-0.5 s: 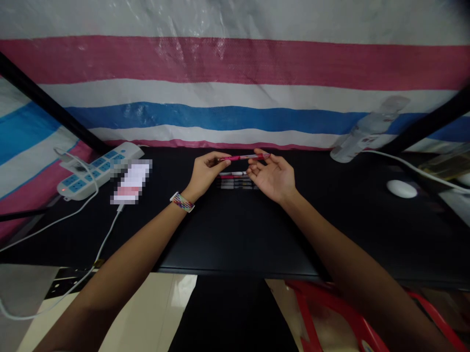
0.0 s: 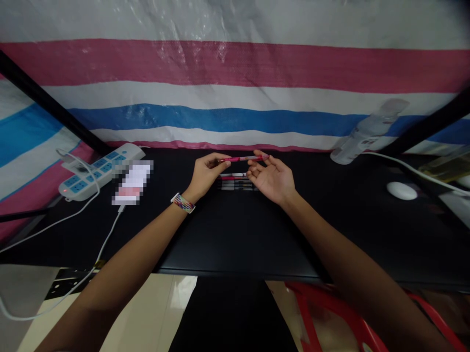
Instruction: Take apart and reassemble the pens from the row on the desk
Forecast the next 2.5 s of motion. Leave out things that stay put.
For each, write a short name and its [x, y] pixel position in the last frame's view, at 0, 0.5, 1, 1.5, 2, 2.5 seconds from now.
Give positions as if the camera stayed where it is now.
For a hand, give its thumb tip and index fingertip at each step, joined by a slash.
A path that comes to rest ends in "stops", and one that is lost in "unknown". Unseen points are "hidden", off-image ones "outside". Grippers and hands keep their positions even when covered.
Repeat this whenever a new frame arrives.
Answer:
red pen: [244, 158] [244, 157] [243, 157] [240, 165] [239, 170] [241, 171]
left hand: [232, 162]/[230, 158] [232, 161]/[231, 158] [231, 161]/[230, 158] [225, 166]/[229, 164] [225, 170]/[229, 171] [233, 165]/[227, 146]
right hand: [266, 154]/[256, 152] [268, 151]/[255, 150] [268, 147]/[253, 151] [255, 166]/[249, 165] [250, 169]/[245, 173] [248, 165]/[245, 158]

